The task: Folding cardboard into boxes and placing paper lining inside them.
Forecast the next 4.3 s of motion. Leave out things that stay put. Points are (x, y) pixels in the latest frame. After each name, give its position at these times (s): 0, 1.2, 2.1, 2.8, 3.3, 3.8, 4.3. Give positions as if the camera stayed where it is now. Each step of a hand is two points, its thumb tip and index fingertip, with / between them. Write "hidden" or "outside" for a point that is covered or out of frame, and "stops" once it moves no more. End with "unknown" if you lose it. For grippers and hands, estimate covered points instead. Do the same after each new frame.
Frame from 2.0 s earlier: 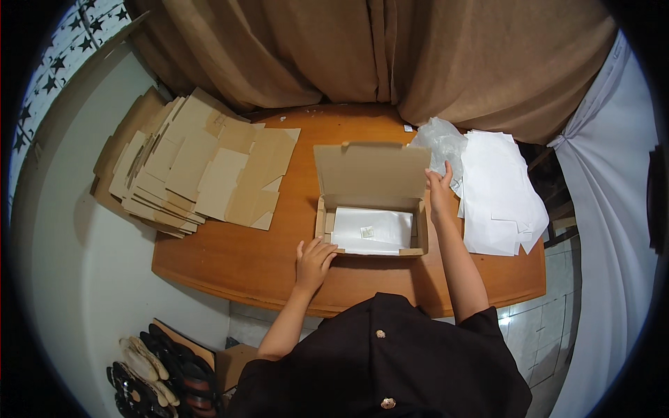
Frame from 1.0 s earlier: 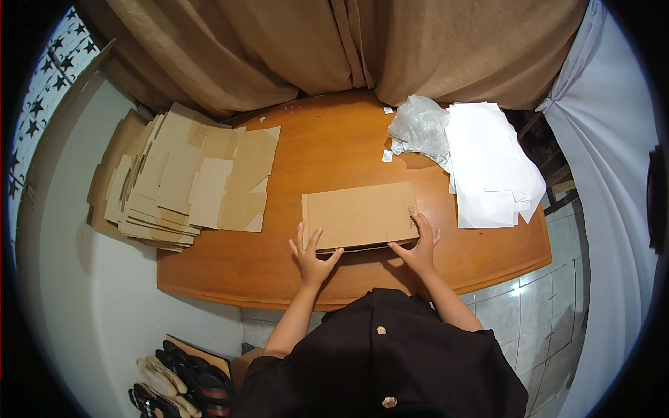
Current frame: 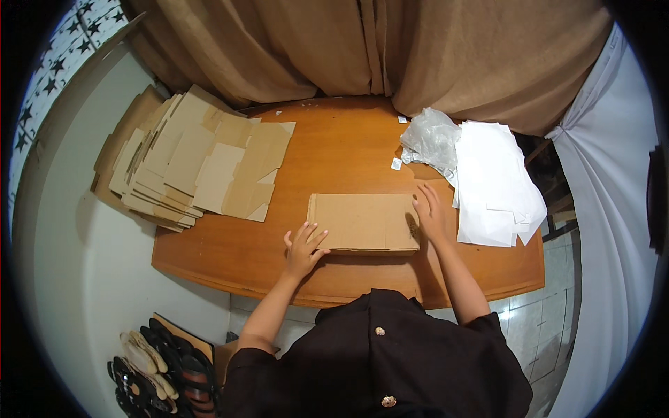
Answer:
cardboard box with handwriting: (364, 224) (297, 241) outside hidden hidden hidden hidden
left hand: (329, 253)/(325, 234) (292, 280)/(274, 264) outside unknown
right hand: (416, 205)/(422, 188) (339, 293)/(347, 244) outside unknown

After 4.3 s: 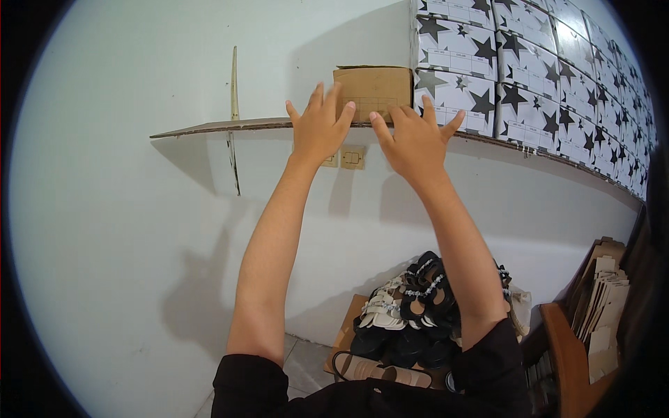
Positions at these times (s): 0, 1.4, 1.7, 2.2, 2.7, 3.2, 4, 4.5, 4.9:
left hand: (346, 105)/(333, 85) (504, 392)/(514, 385) (524, 416)/(534, 411) (563, 401)/(568, 393) (574, 396)/(582, 383) (583, 386)/(587, 384) (608, 342)/(609, 338) (600, 353)/(601, 353) (584, 364)/(582, 372)
right hand: (378, 118)/(396, 120) outside unknown

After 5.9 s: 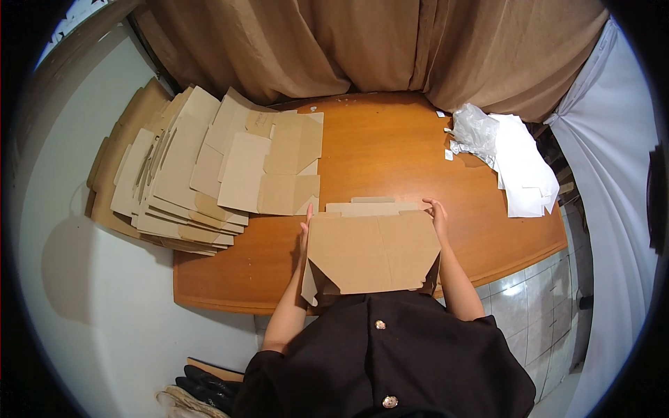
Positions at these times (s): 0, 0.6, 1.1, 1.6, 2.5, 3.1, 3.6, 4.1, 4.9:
plain brown folding cardboard box: (372, 251) (370, 245) (379, 217) (371, 220) (377, 219) (374, 218) (374, 218) (376, 227) (426, 214)
left hand: (301, 223)/(318, 206) (312, 211)/(324, 218) (296, 208)/(304, 206) (304, 227)/(305, 217) (337, 232)/(317, 212) (342, 243)/(338, 226) (329, 200)/(323, 194) (345, 208)/(326, 194) (372, 231)/(353, 196)
right hand: (436, 200)/(423, 201) (421, 201)/(419, 211) (444, 194)/(433, 199) (442, 209)/(433, 205) (436, 218)/(435, 203) (419, 218)/(419, 211) (408, 221)/(426, 197) (411, 215)/(424, 202) (478, 232)/(478, 228)

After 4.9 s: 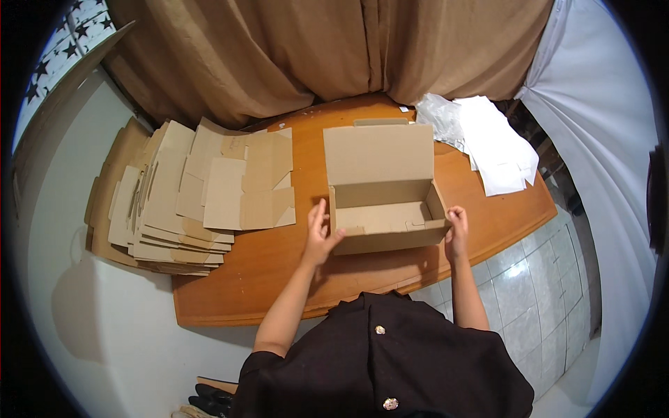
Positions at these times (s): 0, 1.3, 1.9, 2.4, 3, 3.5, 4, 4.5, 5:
plain brown folding cardboard box: (386, 204) (416, 214) (405, 209) stops
white lining paper sheet: (494, 136) (494, 136) (494, 136) (494, 136) (494, 136) (489, 133) (496, 135) (482, 137) (431, 164)
left hand: (342, 230)/(321, 200) (439, 245)/(452, 236) (410, 243)/(408, 220) (443, 196)/(438, 187) (467, 199)/(467, 189) (469, 200)/(467, 193) (478, 158)/(462, 120) (448, 94)/(438, 96) (413, 117)/(404, 118)
right hand: (451, 214)/(451, 211) (469, 230)/(470, 215) (464, 218)/(463, 201) (478, 201)/(482, 190) (495, 177)/(497, 164) (498, 175)/(498, 170) (527, 159)/(524, 152) (527, 178)/(524, 177) (463, 209)/(462, 210)

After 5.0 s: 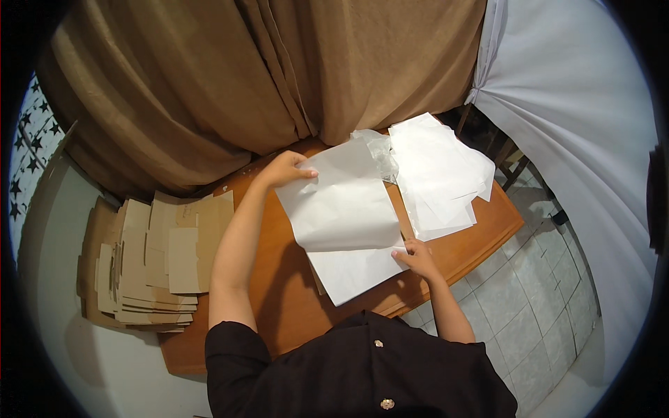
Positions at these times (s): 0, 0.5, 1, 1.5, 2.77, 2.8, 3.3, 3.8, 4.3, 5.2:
white lining paper sheet: (344, 220) (357, 249) (362, 251) (368, 265) (319, 256) (319, 256) (317, 268) (313, 268) (313, 269) (315, 273)
left hand: (316, 176)/(311, 177) (363, 234)/(370, 215) unknown
right hand: (394, 255)/(396, 254) (407, 274)/(410, 284) (410, 273)/(418, 285) (410, 256)/(415, 267) (351, 208)/(350, 198) (350, 209)/(349, 198) (381, 229)/(380, 227) (323, 252)/(320, 251) (318, 271)/(317, 271) (325, 257)/(321, 254)

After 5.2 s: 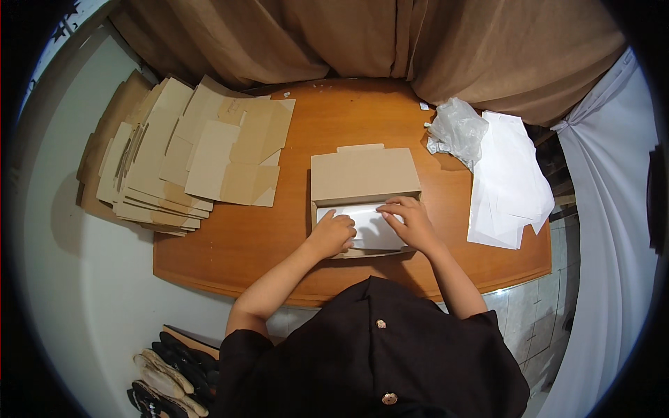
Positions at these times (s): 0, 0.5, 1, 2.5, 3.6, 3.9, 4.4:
plain brown folding cardboard box: (366, 204) (366, 204) (371, 210) (373, 215) (349, 215) (352, 218) (342, 237)
left hand: (351, 243)/(349, 239) (324, 241)/(316, 214) (334, 257)/(318, 229) (348, 247)/(320, 229) (342, 250)/(348, 242) (334, 255)/(334, 244) (306, 292)/(285, 264)
right hand: (386, 218)/(382, 212) (410, 173)/(427, 153) (437, 175)/(438, 165) (400, 248)/(422, 233) (399, 216)/(408, 202) (393, 228)/(396, 223) (363, 323)/(383, 276)

